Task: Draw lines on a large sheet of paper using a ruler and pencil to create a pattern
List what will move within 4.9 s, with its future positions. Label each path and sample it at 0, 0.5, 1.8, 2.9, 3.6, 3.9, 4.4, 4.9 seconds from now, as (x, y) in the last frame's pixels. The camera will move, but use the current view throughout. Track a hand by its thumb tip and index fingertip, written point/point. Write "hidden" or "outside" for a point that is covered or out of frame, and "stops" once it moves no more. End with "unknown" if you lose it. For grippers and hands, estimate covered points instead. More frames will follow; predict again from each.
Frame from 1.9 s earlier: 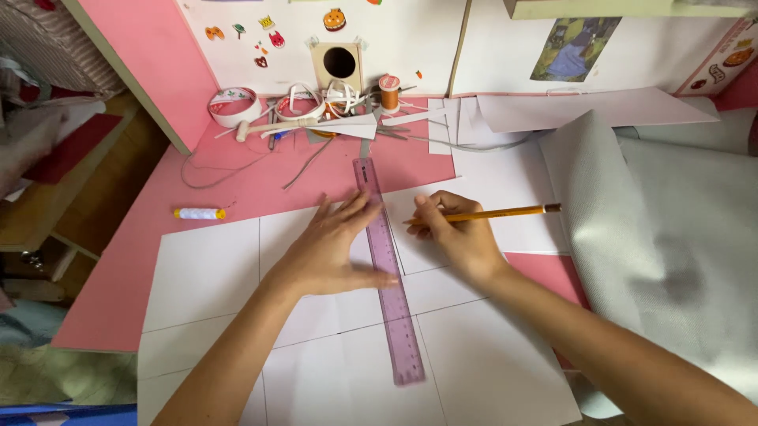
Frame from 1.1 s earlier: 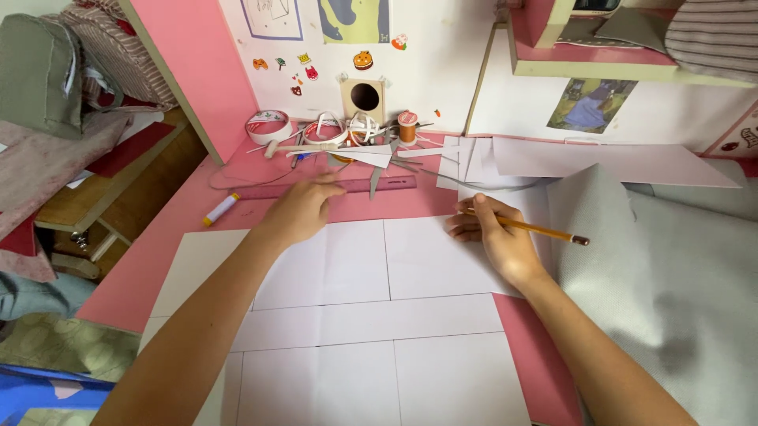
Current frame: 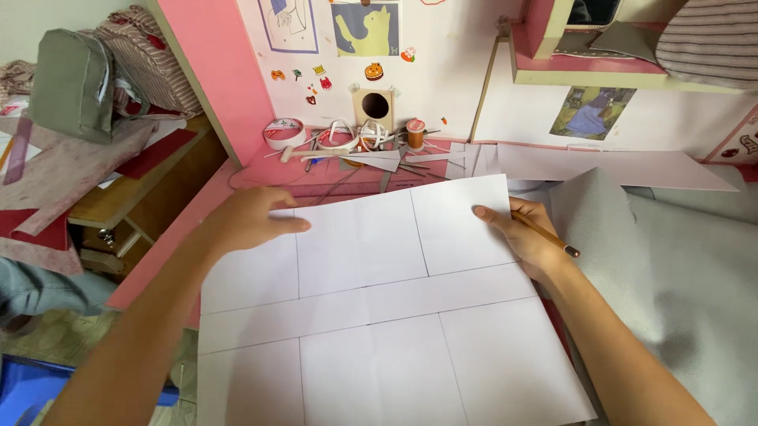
translucent pink ruler: (349, 188) (337, 189) (252, 208) (259, 170) (270, 301) (354, 364) (418, 378) (430, 331)
orange pencil: (539, 231) (516, 242) (521, 241) (540, 273) (570, 355) (494, 355) (524, 266) (501, 256)
large white paper sheet with drawn lines: (367, 305) (371, 330) (369, 316) (372, 256) (403, 230) (379, 250) (372, 243) (372, 243)
left hand: (310, 234)/(294, 213) (306, 204)/(309, 185) (215, 244)/(215, 228) (214, 205)/(230, 174) (293, 244)/(300, 221) (354, 298)/(406, 285) (420, 350)/(400, 271) (445, 366)/(399, 261)
right hand: (468, 208)/(476, 215) (458, 228)/(468, 235) (460, 219)/(470, 230) (520, 226)/(552, 260) (582, 307)/(580, 316) (531, 299)/(577, 284) (481, 224)/(459, 232) (443, 231)/(431, 253)

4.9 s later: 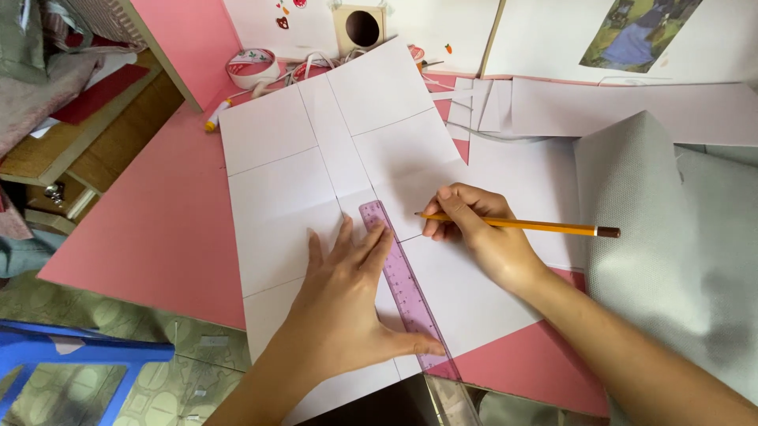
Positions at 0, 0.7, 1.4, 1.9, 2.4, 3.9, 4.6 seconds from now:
translucent pink ruler: (420, 325) (415, 311) stops
orange pencil: (516, 224) (517, 219) (517, 221) (525, 223) (525, 224) (493, 214) (499, 230)
right hand: (442, 191)/(426, 218) (437, 189)/(437, 213) (434, 193)/(426, 208) (437, 189)/(433, 202) (436, 189)/(444, 202) (409, 211)/(435, 235) (401, 230)/(416, 228)

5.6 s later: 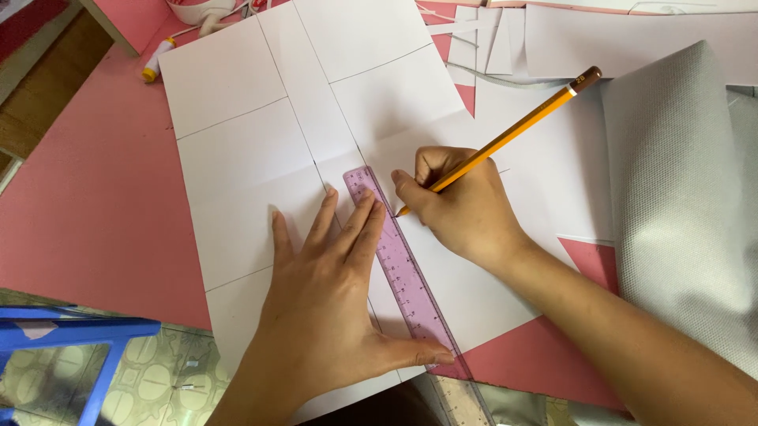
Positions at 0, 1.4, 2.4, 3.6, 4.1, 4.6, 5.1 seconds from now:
translucent pink ruler: (416, 302) (414, 298) (435, 345) (380, 356) (301, 343) (309, 311) (254, 211)
orange pencil: (499, 142) (486, 134) (551, 265) (621, 295) (484, 408) (495, 334) (517, 259)
large white paper sheet with drawn lines: (340, 163) (340, 163) (340, 163) (340, 163) (340, 163) (369, 150) (370, 143)
left hand: (451, 363)/(375, 199) (450, 363)/(374, 198) (449, 360)/(373, 208) (388, 358)/(363, 234) outside/(322, 312) (331, 324)/(338, 259) (232, 247)/(226, 190)
right hand: (397, 175)/(438, 200) (393, 179)/(432, 200) (465, 316)/(516, 334) (482, 256)/(452, 278) (401, 423)/(382, 308) (417, 337)/(419, 236) (486, 220)/(545, 172)

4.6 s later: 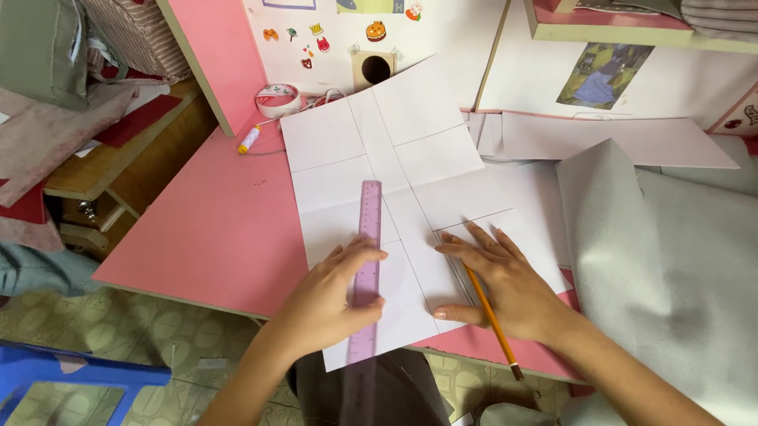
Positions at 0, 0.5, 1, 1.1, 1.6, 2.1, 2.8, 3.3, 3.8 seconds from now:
translucent pink ruler: (365, 296) (324, 233) (332, 243) (333, 246) (325, 221) (374, 309) (418, 257) stops
orange pencil: (490, 314) (504, 273) (522, 199) (524, 195) (533, 209) (442, 227) (535, 192) (528, 189) (525, 189)
large white paper sheet with drawn lines: (399, 199) (398, 196) (397, 197) (398, 199) (401, 211) (352, 306) stops
left hand: (380, 305)/(384, 262) (309, 257)/(307, 220) (317, 276)/(314, 259) (315, 276)/(313, 262) (294, 260)/(300, 249) (369, 276)/(364, 213) (420, 287)/(423, 200) stops
right hand: (437, 318)/(437, 250) (481, 245)/(519, 213) (504, 200)/(523, 202) (512, 198)/(529, 196) (527, 184)/(532, 188) (425, 201)/(430, 201) (488, 159)/(463, 186) (472, 162)/(456, 195) (469, 163)/(453, 196)

